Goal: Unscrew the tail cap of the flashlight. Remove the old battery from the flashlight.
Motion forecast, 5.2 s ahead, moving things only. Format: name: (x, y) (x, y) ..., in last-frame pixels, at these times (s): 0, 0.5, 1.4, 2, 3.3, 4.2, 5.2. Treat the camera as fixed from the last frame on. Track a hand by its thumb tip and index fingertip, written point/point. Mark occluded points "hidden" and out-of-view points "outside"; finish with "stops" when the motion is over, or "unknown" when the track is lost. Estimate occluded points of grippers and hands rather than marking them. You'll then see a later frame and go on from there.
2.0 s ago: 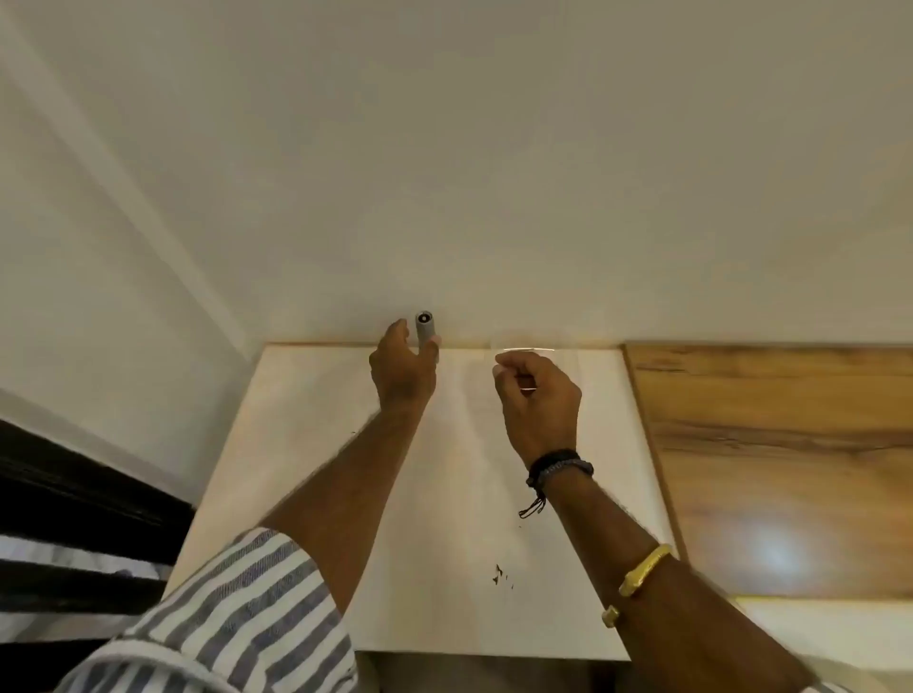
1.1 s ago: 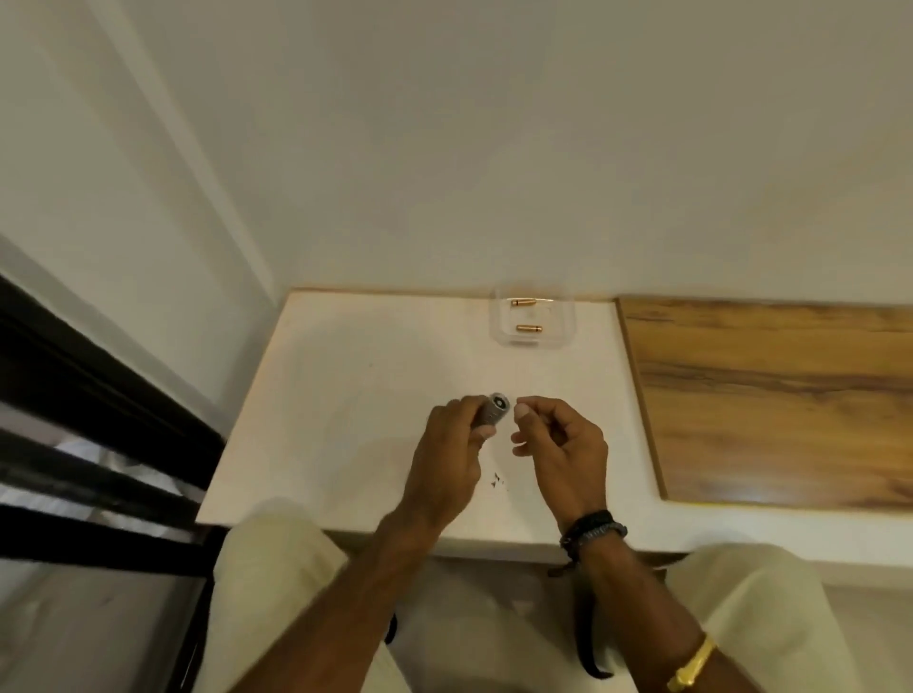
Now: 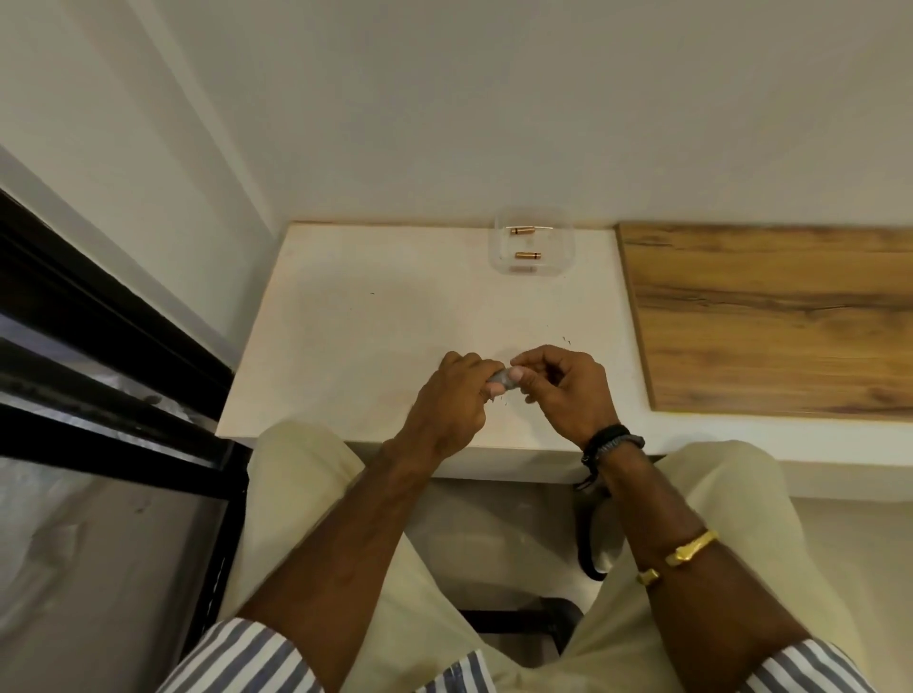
grey flashlight body: (496, 381) (496, 379) (497, 382) (497, 383) (495, 378) (499, 368) (479, 327)
flashlight tail cap: (512, 377) (514, 376) (511, 380) (517, 379) (521, 373) (559, 359) hidden
left hand: (490, 381)/(498, 365) (487, 383)/(494, 363) (489, 386)/(497, 369) (488, 385)/(494, 365) (481, 383)/(490, 368) (494, 379)/(499, 360) (477, 336)/(480, 318)
right hand: (514, 368)/(513, 366) (520, 386)/(513, 364) (515, 371)/(512, 369) (513, 384)/(509, 367) (522, 381)/(516, 361) (554, 364)/(561, 363) (550, 357)/(544, 349)

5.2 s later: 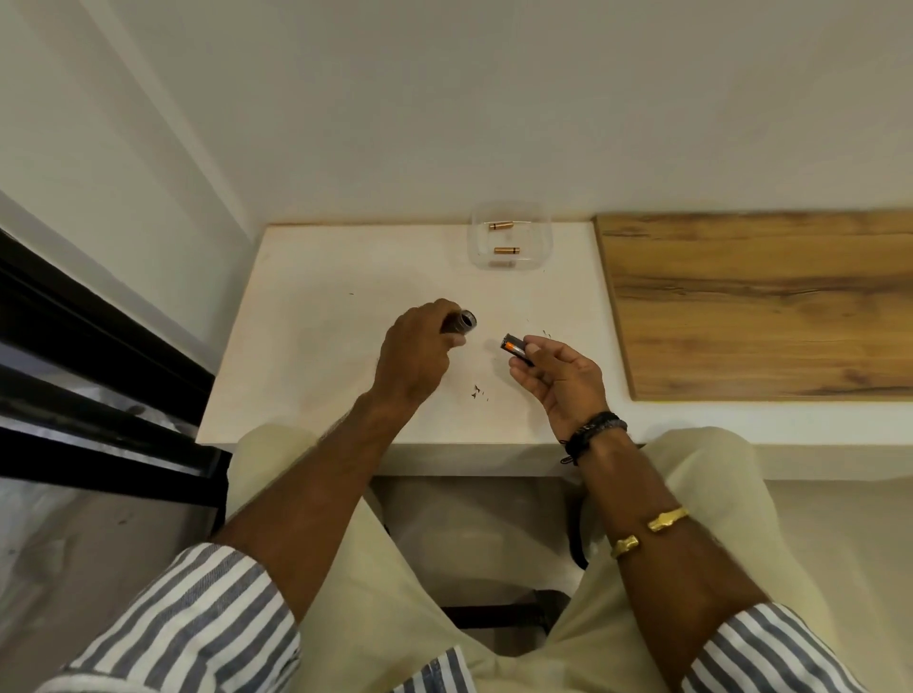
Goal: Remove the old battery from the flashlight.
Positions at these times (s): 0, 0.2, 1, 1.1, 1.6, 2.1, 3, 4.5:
black battery holder: (519, 350) (517, 350) (504, 346) (495, 344) (471, 365) (481, 383) stops
orange and silver battery: (516, 350) (514, 349) (502, 345) (495, 343) (467, 366) (485, 383) (494, 385) (548, 344)
left hand: (455, 333)/(457, 314) (451, 323)/(450, 306) (454, 346)/(447, 332) (463, 354)/(458, 339) (458, 357)/(472, 342) (478, 375)/(482, 355) (485, 378)/(484, 357) (484, 377)/(487, 368)
right hand: (528, 351)/(523, 343) (526, 354)/(524, 346) (514, 355)/(512, 345) (508, 352)/(504, 345) (497, 372)/(482, 372) (489, 372)/(487, 378) (496, 378)/(494, 377) (556, 351)/(559, 344)

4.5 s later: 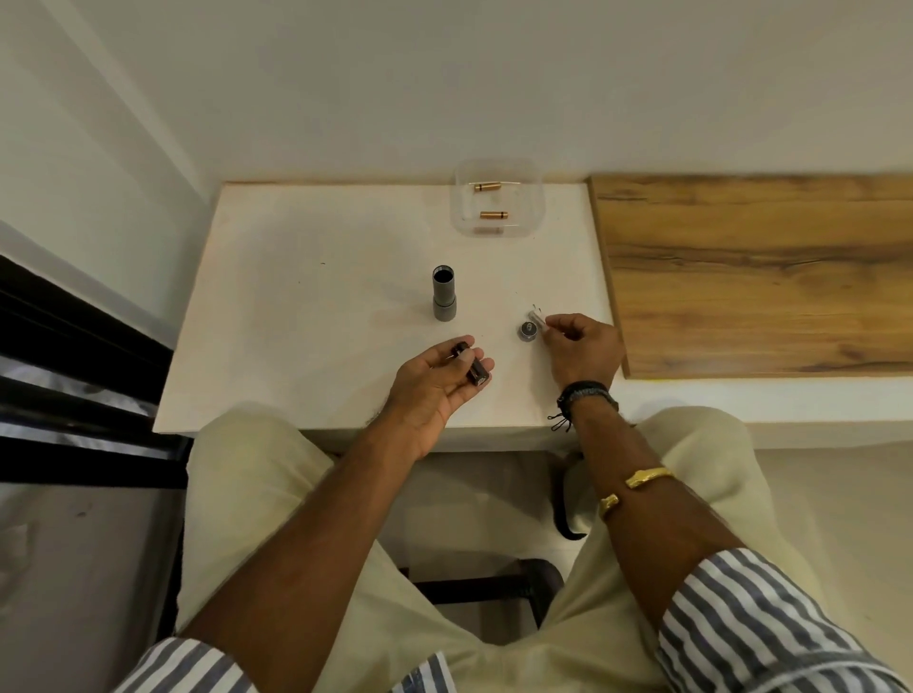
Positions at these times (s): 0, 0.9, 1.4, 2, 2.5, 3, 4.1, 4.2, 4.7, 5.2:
black battery holder: (471, 363) (466, 354) (464, 366) (465, 384) (459, 379) (459, 358) (472, 355) (470, 354) (474, 362) (479, 373)
black and copper battery: hidden (469, 356) (470, 365) (472, 383) (484, 360) (495, 336) (543, 319) stops
copper battery: hidden hidden hidden hidden hidden hidden (475, 354) (473, 355) (479, 365) (488, 376)
right hand: (546, 326)/(548, 319) (489, 358)/(483, 342) (481, 372)/(472, 353) (469, 388)/(468, 373) (473, 382)/(459, 376) (502, 350)/(504, 341) (552, 322)/(553, 317) (555, 320)/(556, 314) (483, 353)/(478, 346) (486, 367)/(480, 354)

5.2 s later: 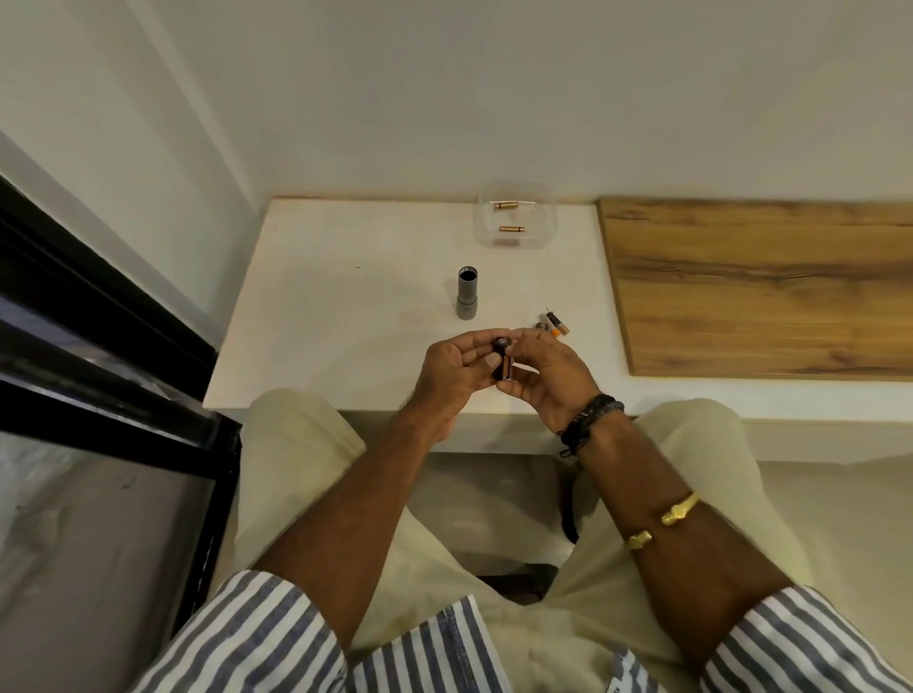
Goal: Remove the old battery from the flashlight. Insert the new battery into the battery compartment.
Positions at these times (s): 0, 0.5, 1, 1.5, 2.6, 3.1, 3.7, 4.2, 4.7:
black battery holder: (501, 357) (503, 356) (489, 343) (491, 337) (443, 269) (447, 277) (462, 292) (491, 328) (490, 337)
copper battery: (508, 361) (512, 360) (522, 334) (568, 315) hidden (562, 316) stops
gold battery: (512, 229) (512, 229) (512, 229) (512, 229) (512, 229) (512, 229) (511, 216) (513, 311) (497, 333)
left hand: (498, 357)/(511, 333) (500, 354)/(509, 332) (485, 340)/(485, 328) (483, 338)/(485, 330) (434, 265)/(437, 258) (433, 275)/(442, 266) (451, 288)/(460, 277) (482, 320)/(492, 309) (484, 329)/(490, 314)
right hand: (506, 353)/(501, 342) (516, 352)/(504, 335) (533, 326)/(534, 312) (572, 320)/(578, 317) (527, 232)/(525, 227) (528, 217)/(532, 214) (522, 222)/(519, 221) (528, 307)/(528, 294) (503, 324)/(499, 316)

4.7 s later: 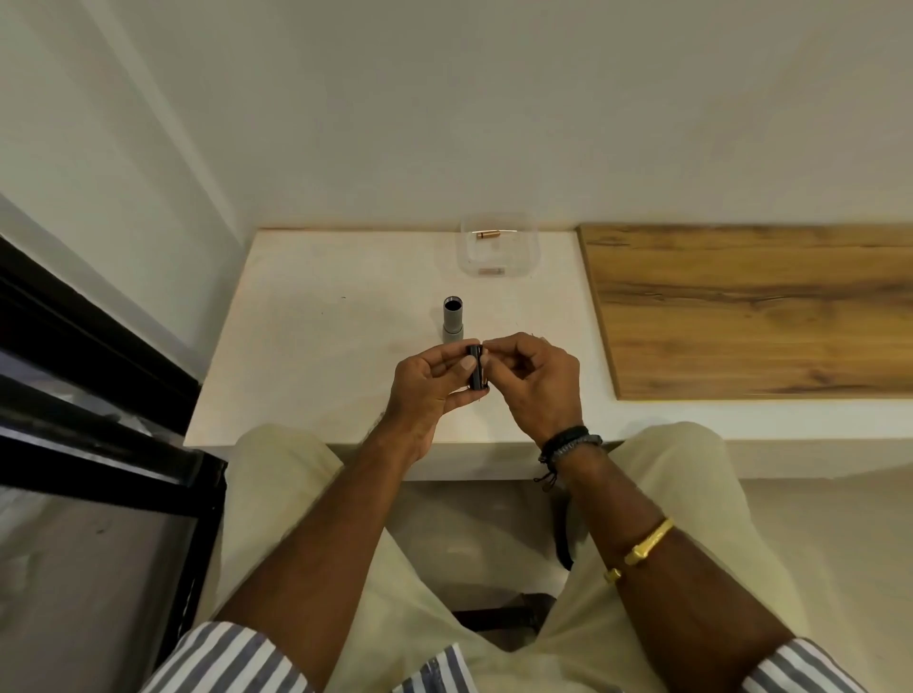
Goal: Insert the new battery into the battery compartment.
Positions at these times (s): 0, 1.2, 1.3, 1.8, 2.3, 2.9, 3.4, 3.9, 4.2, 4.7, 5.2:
black battery holder: (476, 367) (422, 325) (418, 323) (425, 325) (428, 327) (450, 349) (456, 363) (462, 368) (460, 367) (413, 329) (408, 327)
gold battery: (484, 363) (423, 332) (419, 331) (427, 332) (430, 334) hidden hidden hidden hidden (412, 336) hidden
gold battery: (488, 234) (488, 234) (488, 234) (482, 251) (488, 254) (472, 332) (481, 350) (471, 363) (455, 357) (431, 348) (410, 339)
left hand: (471, 359)/(476, 345) (411, 320)/(418, 315) (407, 318)/(415, 313) (415, 319)/(422, 312) (419, 321)/(425, 314) (441, 339)/(447, 329) (452, 355)/(459, 343) (461, 364)/(464, 352) (458, 359)/(464, 351) (406, 325)/(416, 318) (400, 321)/(411, 320)
right hand: (489, 355)/(485, 346) (502, 250)/(494, 253) (494, 252)/(497, 260) (480, 272)/(493, 273) (481, 263)/(489, 252) (484, 340)/(477, 325) (482, 348)/(487, 339) (480, 360)/(476, 351) (476, 365)/(468, 348) (489, 281)/(487, 274) (461, 253)/(479, 264)

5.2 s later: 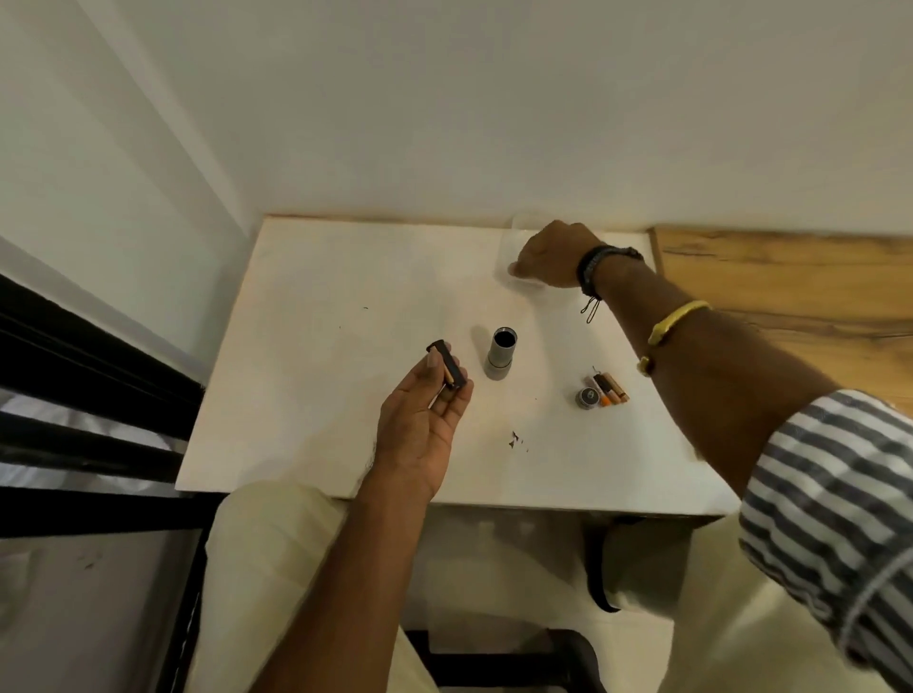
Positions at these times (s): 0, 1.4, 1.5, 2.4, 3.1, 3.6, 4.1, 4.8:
grey flashlight body: (501, 353) (501, 353) (501, 353) (501, 353) (501, 353) (501, 353) (501, 353) (515, 375)
black battery holder: (447, 364) (496, 389) (507, 401) (524, 435) (542, 449) (538, 437) (559, 418) (562, 419)
gold battery: (447, 373) (499, 391) (511, 405) hidden hidden hidden hidden hidden
gold battery: hidden (566, 340) (566, 370) (539, 446) (545, 444) (543, 431) (558, 424) (559, 427)
left hand: (438, 359)/(450, 352) (482, 383)/(495, 371) (495, 395)/(511, 384) (521, 434)/(529, 424) (537, 452)/(540, 435) (528, 436)/(521, 413) (496, 390)/(481, 372) (523, 378)/(506, 356)
right hand: (513, 262)/(531, 274) (557, 358)/(564, 330) (559, 394)/(564, 360) (555, 445)/(554, 443) (543, 482)/(552, 463) (538, 445)/(543, 410) (571, 415)/(575, 398) (577, 410)/(576, 398)

